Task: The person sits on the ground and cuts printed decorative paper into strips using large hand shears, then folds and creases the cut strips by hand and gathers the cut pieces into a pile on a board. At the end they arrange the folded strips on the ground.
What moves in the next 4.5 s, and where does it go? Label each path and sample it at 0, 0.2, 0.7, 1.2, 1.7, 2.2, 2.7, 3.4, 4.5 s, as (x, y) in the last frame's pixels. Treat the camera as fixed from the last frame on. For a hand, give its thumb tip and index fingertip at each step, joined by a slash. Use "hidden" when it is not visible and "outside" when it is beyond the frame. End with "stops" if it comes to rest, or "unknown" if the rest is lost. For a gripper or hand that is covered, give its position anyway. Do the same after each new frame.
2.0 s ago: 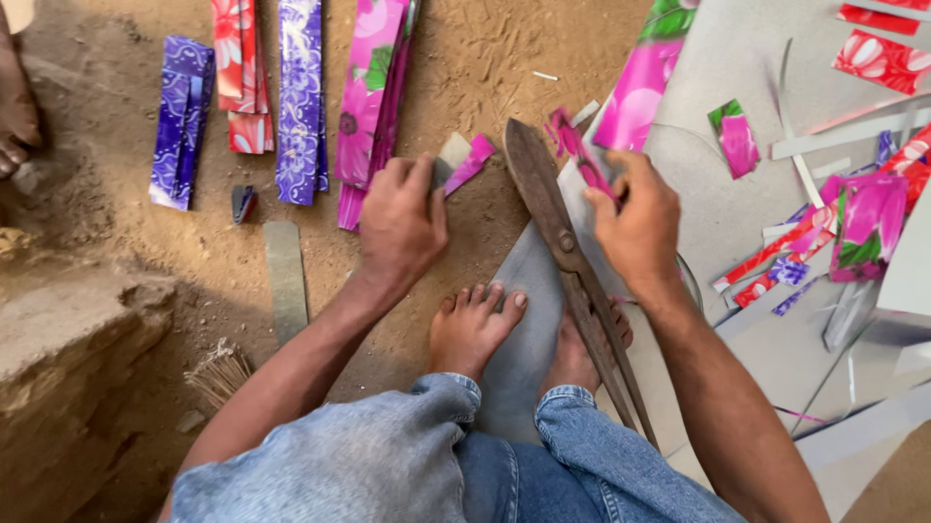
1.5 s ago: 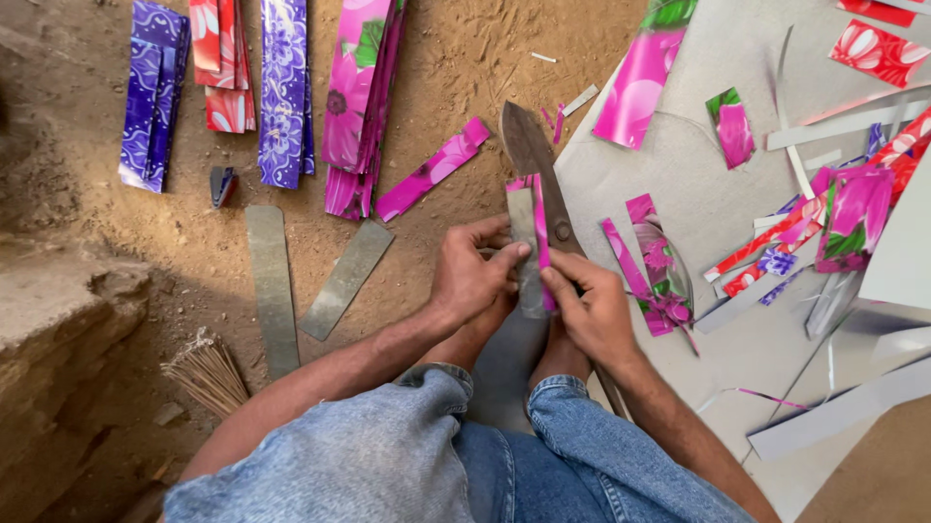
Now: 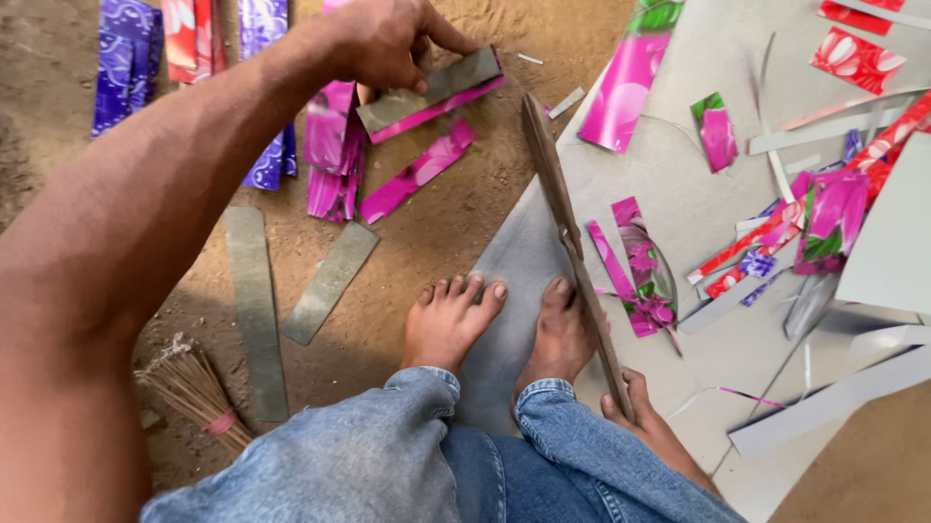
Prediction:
large rusty hand shears: (570, 240) (571, 247) (565, 237) (561, 243) (553, 242) (560, 245) (558, 241) (562, 205) (562, 205)
medium narrow metal template: (429, 92) (462, 132) (451, 133) (501, 86) (500, 98) (527, 178) (486, 157) (424, 146) (569, 224)
short pink floral paper strip: (439, 109) (467, 151) (457, 149) (510, 70) (507, 68) (529, 174) (507, 158) (473, 134) (395, 162)
long pink floral paper strip: (630, 73) (630, 73) (630, 73) (630, 73) (630, 73) (630, 73) (630, 73) (681, 62) (612, 117)
left hand: (416, 97)/(473, 59) (447, 126)/(511, 93) (443, 134)/(499, 89) (494, 104)/(449, 28) (495, 114)/(457, 41) (522, 182)/(490, 116) (476, 170)/(474, 104) (408, 176)/(401, 145) (564, 231)/(559, 169)
right hand: (602, 399)/(611, 382) (601, 395)/(597, 383) (599, 377)/(600, 396) (594, 394)/(591, 394) (581, 394)/(577, 399) (597, 398)/(605, 370) (582, 385)/(613, 392) (617, 185)/(628, 153) (542, 296)/(587, 230)

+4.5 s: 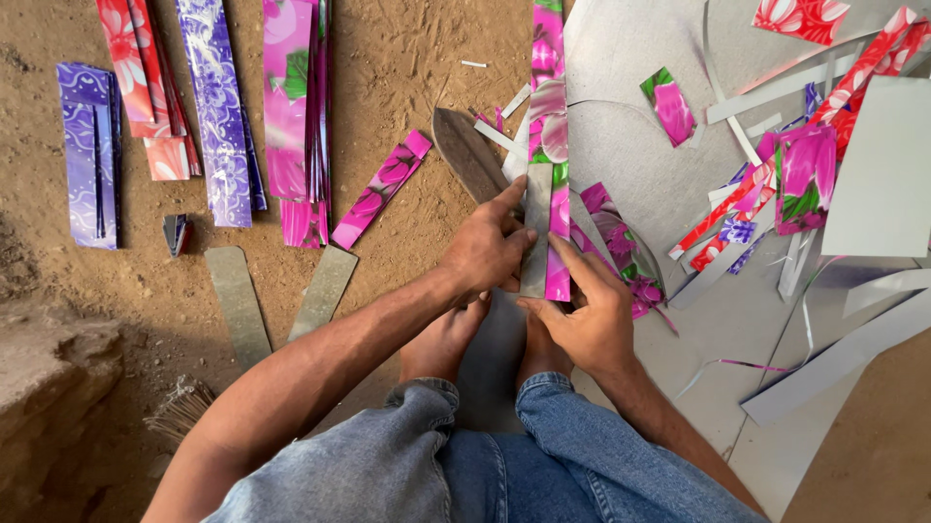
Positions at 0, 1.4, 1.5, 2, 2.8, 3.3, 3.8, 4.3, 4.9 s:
large rusty hand shears: (502, 203) (538, 230) (539, 231) (546, 234) (541, 230) (538, 230) (541, 236) (527, 236) (521, 233)
medium narrow metal template: (537, 228) (421, 146) (419, 148) (416, 151) (462, 94) (459, 101) (491, 165) (389, 179) (428, 240)
long pink floral paper strip: (548, 123) (565, 62) (563, 62) (580, 50) (591, 47) stops
pink paper strip with green leaf: hidden hidden hidden hidden (469, 61) (467, 68) (491, 150) (402, 170) (377, 197)
left hand: (533, 235)/(520, 176) (404, 141)/(450, 111) (417, 143)/(465, 109) (420, 148)/(465, 106) (458, 110)/(410, 48) (456, 109)/(410, 52) (487, 181)/(452, 132) (358, 193)/(360, 174) (403, 279)/(401, 245)
right hand: (521, 302)/(553, 232) (594, 372)/(589, 371) (597, 372)/(603, 377) (597, 367)/(604, 382) (599, 378)/(597, 371) (592, 366)/(602, 385) (593, 369)/(606, 379) (577, 371)/(604, 384) (574, 372)/(584, 369)

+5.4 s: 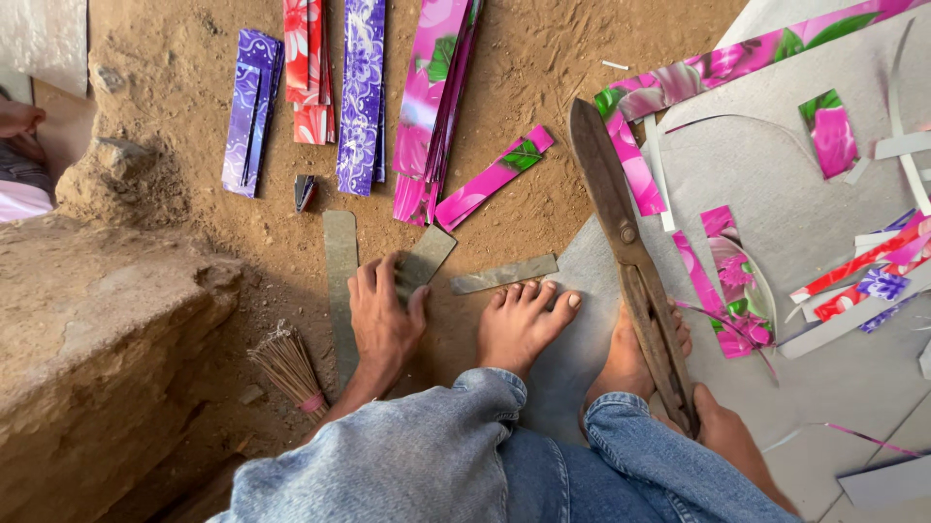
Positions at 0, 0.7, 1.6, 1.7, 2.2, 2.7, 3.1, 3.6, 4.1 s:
wide metal template: (422, 261) (426, 333) hidden hidden hidden (393, 358) stops
small metal template: hidden (431, 257) (534, 274) (542, 266) (479, 274) (481, 279) (553, 257) (598, 277) (594, 264)
pink paper rectangle with green leaves: outside outside outside outside outside (806, 192) (701, 244) (623, 275) (614, 252)
wide pink floral paper scrap: hidden hidden hidden hidden (904, 222) (738, 176) (759, 197) stops
left hand: (556, 313)/(576, 295) (552, 315)/(571, 298) (508, 295)/(509, 285) (529, 299)/(538, 287) (469, 292)/(462, 287) (465, 280)/(463, 264) (555, 277)/(553, 253) (599, 283)/(598, 248) (594, 268)/(594, 236)
right hand: (647, 415)/(679, 407) (705, 281)/(724, 260) (756, 272)/(774, 253) (824, 269)/(850, 259) (920, 256)/outside (820, 212)/(844, 204) (719, 267)/(727, 234) (638, 285)/(643, 259) (599, 319)/(607, 268)

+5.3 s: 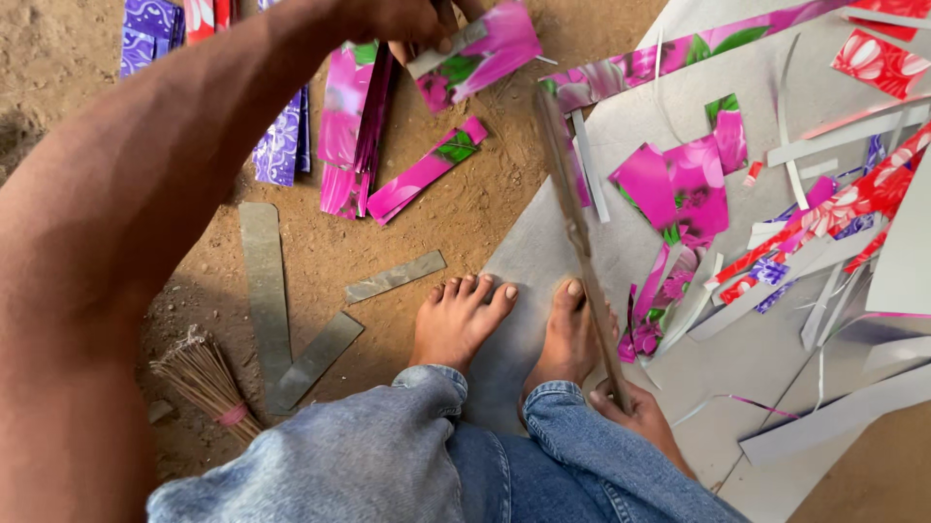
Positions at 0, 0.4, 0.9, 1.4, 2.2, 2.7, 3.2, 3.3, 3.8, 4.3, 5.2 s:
large rusty hand shears: (576, 232) (583, 242) (585, 243) (583, 239) (583, 239) (558, 225) (573, 220) stops
small metal template: (445, 49) (501, 113) (509, 118) (498, 79) (546, 128) (445, 76) (446, 73) (446, 72) (465, 86) (439, 76) (535, 247)
pink paper rectangle with green leaves: (477, 58) (527, 123) (534, 131) (523, 74) (573, 109) (565, 103) (570, 104) (580, 107) (608, 192) (585, 212) (553, 249)
left hand: (452, 45)/(486, 19) (490, 108)/(522, 94) (505, 111)/(537, 99) (492, 77)/(491, 51) (545, 126)/(540, 102) (425, 82)/(438, 63) (416, 91)/(422, 80) (420, 89)/(423, 82) (446, 110)/(448, 104) (410, 90)/(416, 97) (532, 244)/(536, 218)
right hand: (589, 386)/(595, 385) (606, 390)/(607, 366) (607, 379)/(610, 396) (613, 390)/(623, 368) (601, 380)/(609, 395) (606, 359)/(623, 356) (572, 150)/(592, 74) (592, 117)/(614, 78) (616, 203)/(644, 167) (594, 218)/(616, 183) (538, 280)/(566, 205)

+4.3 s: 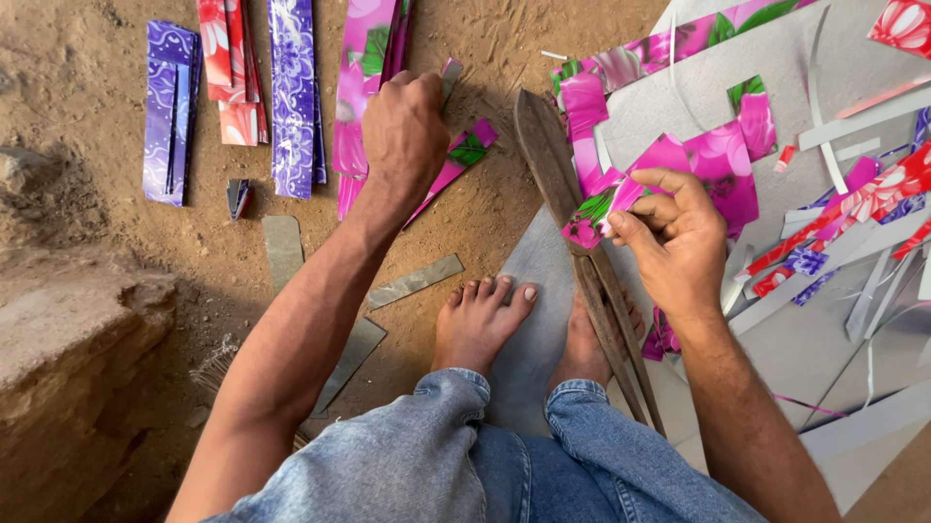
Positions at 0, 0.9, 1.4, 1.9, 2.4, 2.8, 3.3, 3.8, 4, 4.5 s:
small metal template: (449, 78) (554, 245) (557, 256) (554, 256) (585, 239) (533, 250) (548, 251) (563, 253) (565, 258) (555, 257)
pink paper rectangle with green leaves: (605, 208) (573, 247) (572, 260) (570, 261) (594, 257) (543, 247) (533, 223) (577, 239) (574, 244) (563, 253)
left hand: (422, 94)/(428, 100) (550, 243)/(554, 216) (549, 257)/(553, 230) (552, 253)/(552, 223) (562, 264)/(562, 241) (541, 220)/(541, 195) (510, 236)/(507, 206) (550, 252)/(547, 220) (547, 259)/(554, 218) (542, 253)/(542, 220)
right hand: (615, 213)/(636, 176) (558, 279)/(584, 201) (547, 301)/(572, 207) (550, 303)/(567, 211) (573, 290)/(615, 213) (541, 307)/(566, 224) (532, 285)/(536, 256) (555, 282)/(575, 244) (541, 311)/(570, 226) (546, 312)/(569, 221)

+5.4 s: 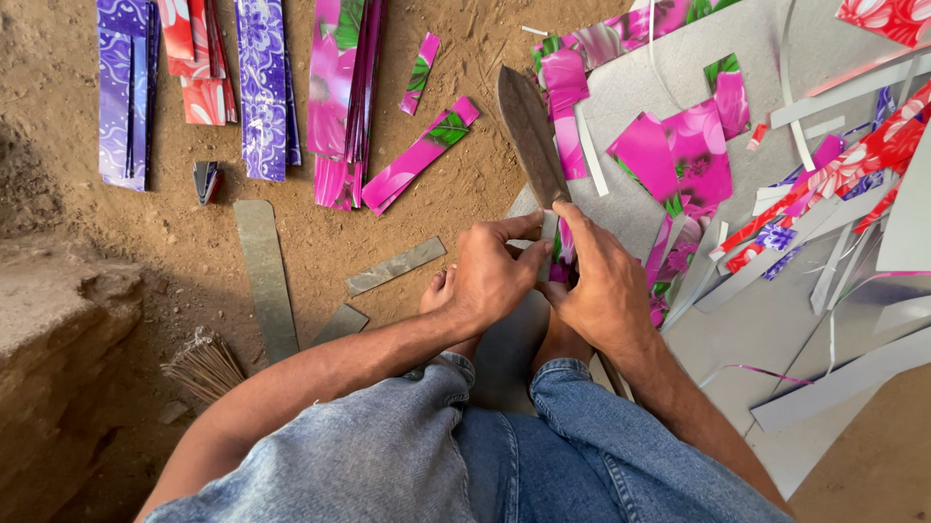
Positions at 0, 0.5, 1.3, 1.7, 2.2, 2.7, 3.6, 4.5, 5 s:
large rusty hand shears: (554, 196) (554, 196) (589, 203) (583, 205) (583, 201) (582, 199) (559, 186) stops
small metal template: (547, 244) (544, 250) outside (534, 71) (536, 71) (537, 75) (421, 61) (425, 66) (542, 188)
pink paper rectangle with green leaves: (563, 247) (561, 253) outside (546, 48) (553, 51) (555, 52) (542, 55) (555, 52) (556, 187)
left hand: (541, 248)/(536, 216) (543, 245)/(537, 225) outside (528, 69)/(521, 50) (531, 68)/(525, 47) (532, 69)/(526, 51) (407, 91)/(405, 53) (399, 78)/(409, 42) (540, 189)/(539, 160)
right hand: (540, 271)/(558, 200) (543, 279)/(557, 204) (606, 368)/(610, 363) (612, 366)/(607, 361) (616, 363)/(627, 340) (607, 357)/(605, 348) (568, 115)/(571, 54) (561, 100)/(562, 20) (560, 200)/(571, 157)

